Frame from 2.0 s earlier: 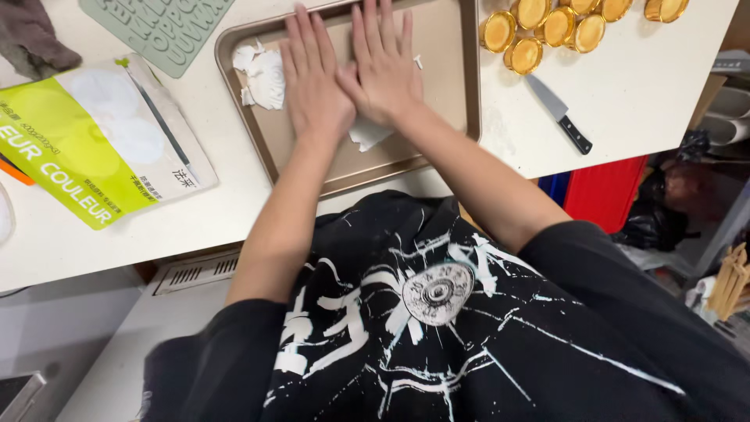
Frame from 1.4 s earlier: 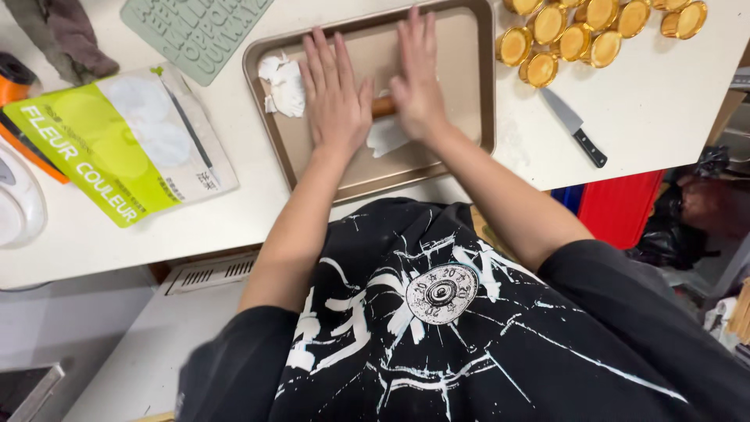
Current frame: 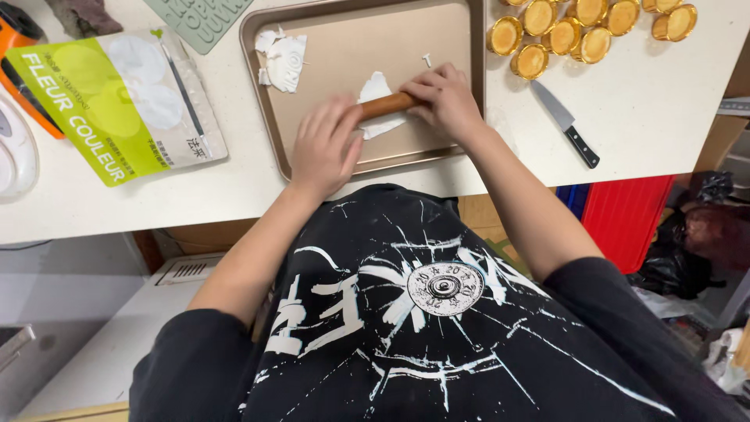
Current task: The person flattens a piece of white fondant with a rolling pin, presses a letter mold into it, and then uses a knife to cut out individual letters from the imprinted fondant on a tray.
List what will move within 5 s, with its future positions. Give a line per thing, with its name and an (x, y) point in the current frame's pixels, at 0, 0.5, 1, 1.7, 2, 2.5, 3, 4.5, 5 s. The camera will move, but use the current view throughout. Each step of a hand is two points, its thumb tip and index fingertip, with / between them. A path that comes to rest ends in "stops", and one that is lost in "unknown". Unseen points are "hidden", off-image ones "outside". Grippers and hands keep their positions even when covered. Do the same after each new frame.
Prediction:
wooden rolling pin: (387, 105) (374, 115) (379, 133) (396, 149) (397, 144) (387, 142) (532, 120) (496, 139) (496, 139)
green silicone letter mold: (199, 14) (199, 14) (199, 14) (199, 14) (199, 14) (199, 14) (199, 14) (199, 14) outside
left hand: (365, 143)/(358, 111) (399, 165)/(368, 112) (407, 182)/(379, 138) (389, 129)/(384, 115) (393, 124)/(390, 127) (258, 54)/(254, 55) (255, 58)/(226, 22) (184, 31)/(155, 17) outside
right hand: (413, 111)/(404, 86) (393, 155)/(401, 95) (408, 180)/(415, 130) (420, 151)/(420, 135) (421, 150)/(418, 134) (416, 151)/(411, 132) (527, 144)/(537, 130) (497, 109)/(499, 96) (441, 109)/(443, 97)

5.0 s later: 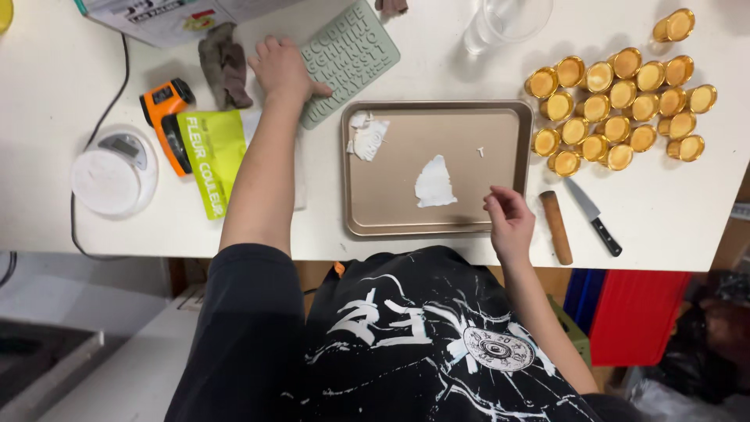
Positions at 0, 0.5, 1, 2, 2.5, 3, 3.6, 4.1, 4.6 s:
wooden rolling pin: (557, 227) (557, 227) (557, 227) (557, 227) (557, 227) (557, 227) (557, 227) (567, 228) (429, 197)
green silicone letter mold: (343, 61) (415, 132) (410, 247) (380, 178) (384, 189) (394, 186) (380, 193) (383, 187) (383, 187)
left hand: (325, 93)/(285, 48) (371, 135)/(381, 120) (369, 245)/(366, 227) (356, 175)/(350, 157) (411, 228)/(416, 197) (389, 221)/(387, 192) (424, 230)/(425, 192) (375, 196)/(368, 166) (411, 171)/(390, 145)
right hand: (491, 199)/(492, 189) (489, 186)/(488, 174) (440, 237)/(433, 232) (423, 192)/(437, 180) (427, 225)/(428, 199) (441, 216)/(445, 195) (506, 223)/(514, 208) (553, 244)/(569, 228) (431, 210)/(435, 193)

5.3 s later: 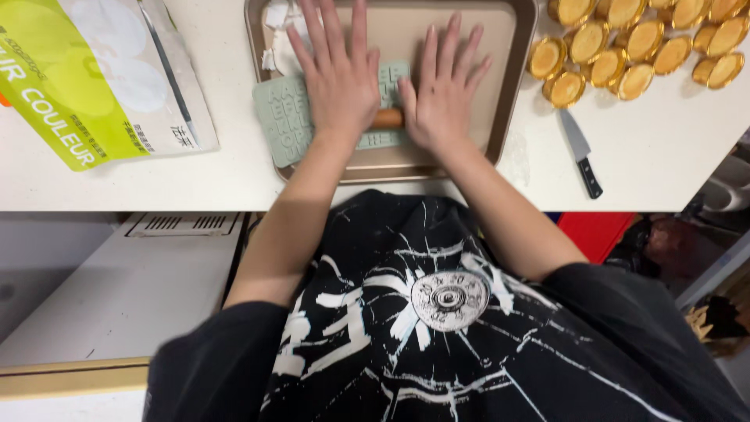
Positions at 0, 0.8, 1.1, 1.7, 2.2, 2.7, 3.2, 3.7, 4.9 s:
wooden rolling pin: (388, 118) (388, 112) (393, 118) (396, 106) (400, 118) (401, 101) hidden hidden (412, 179)
green silicone letter mold: (333, 114) (333, 114) (333, 114) (333, 114) (333, 114) (333, 114) (333, 114) (333, 114) (373, 132)
left hand: (375, 62)/(355, 10) (388, 34)/outside (376, 100)/(350, 57) (383, 80)/(363, 25) (389, 72)/(372, 12) (392, 71)/(375, 18) (397, 108)/(373, 58) (407, 102)/(377, 52) (365, 144)/(344, 101)
right hand: (400, 92)/(434, 41) (403, 62)/(439, 9) (406, 81)/(442, 30) (410, 68)/(448, 8) (413, 65)/(450, 1) (417, 71)/(434, 35) (411, 97)/(433, 42) (404, 94)/(434, 29) (417, 179)/(431, 145)

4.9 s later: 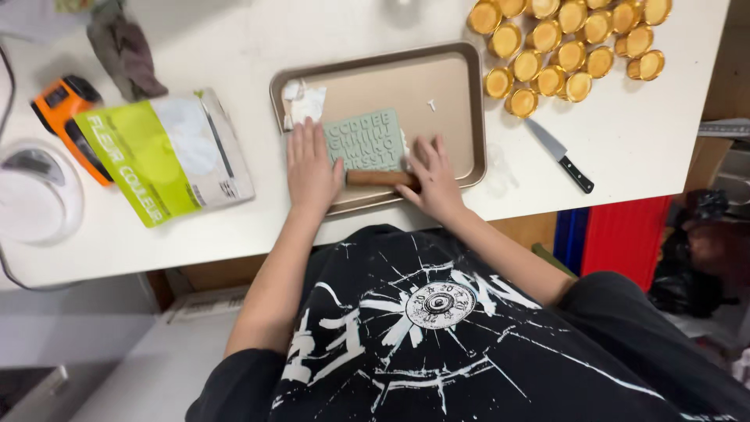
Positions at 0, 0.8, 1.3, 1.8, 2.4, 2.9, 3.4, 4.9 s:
wooden rolling pin: (384, 178) (409, 198) (518, 162) (480, 142) stops
green silicone letter mold: (350, 145) (370, 151) (212, 58) (194, 54) (169, 86) stops
black-handled knife: (559, 155) (559, 155) (559, 155) (546, 135) (537, 150) (427, 176) (408, 181) (380, 126)
left hand: (346, 159)/(324, 123) (347, 167)/(334, 151) (204, 39)/(187, 11) (185, 45)/(151, 6) (282, 160)/(266, 141) (303, 156)/(298, 142) (350, 183)/(351, 160) (295, 121)/(288, 105)
right hand: (398, 188)/(405, 155) (422, 203)/(428, 188) (514, 178)/(521, 170) (541, 144)/(553, 138) (539, 167)/(550, 160) (440, 189)/(447, 186) (423, 191)/(426, 184) (402, 135)/(400, 126)

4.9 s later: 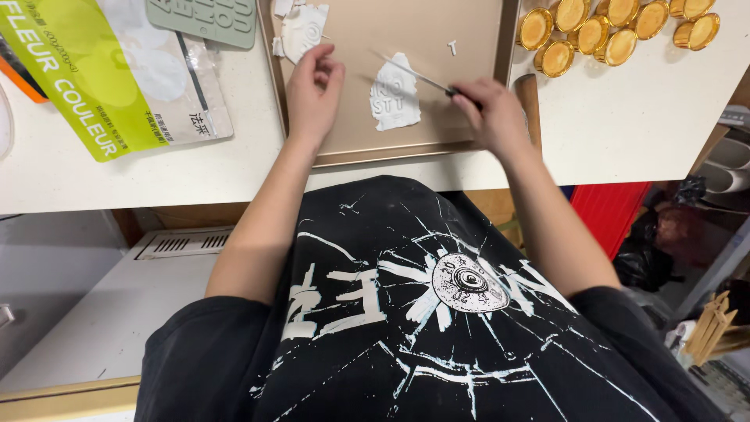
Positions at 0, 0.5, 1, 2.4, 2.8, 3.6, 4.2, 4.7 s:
black-handled knife: (436, 84) (428, 79) (429, 76) (417, 63) (440, 52) (468, 92) (437, 136) (420, 118)
small white fondant scrap: hidden hidden hidden (398, 45) (400, 45) (403, 45) outside (271, 0)
left hand: (341, 68)/(333, 48) (369, 83)/(358, 83) (368, 80)/(360, 78) (362, 70)/(354, 57) (349, 53)/(350, 17) (395, 60)/(388, 40) (316, 15)/(310, 0) (345, 98)/(341, 74)
right hand: (456, 97)/(454, 86) (446, 81)/(443, 73) (446, 79)/(443, 70) (438, 71)/(435, 57) (462, 69)/(458, 55) (482, 114)/(467, 110) (448, 170)/(449, 134) (438, 153)/(431, 122)

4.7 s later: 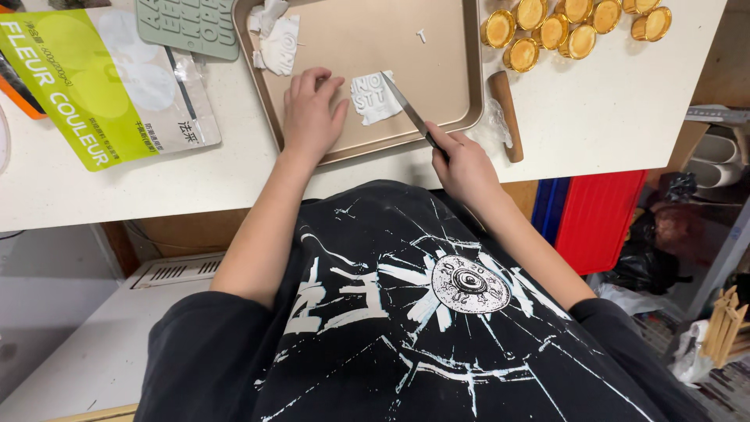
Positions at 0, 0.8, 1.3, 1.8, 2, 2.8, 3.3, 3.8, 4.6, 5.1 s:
black-handled knife: (417, 120) (416, 119) (416, 121) (416, 124) (416, 126) (421, 133) (450, 156) (433, 151) (424, 144) (422, 143)
left hand: (345, 105)/(341, 83) (341, 113)/(339, 94) (342, 113)/(339, 94) (341, 112)/(339, 94) (341, 112)/(339, 94) (341, 109)/(339, 92) (372, 85)/(376, 67) (389, 131)/(395, 112) (361, 124)/(364, 102) (362, 125)/(365, 104)
right hand: (436, 152)/(427, 124) (436, 152)/(426, 124) (436, 155)/(427, 126) (433, 159)/(426, 130) (432, 160)/(427, 132) (442, 164)/(433, 134) (466, 174)/(461, 165) (452, 172)/(443, 162) (442, 178)/(440, 152) (440, 177)/(438, 152)

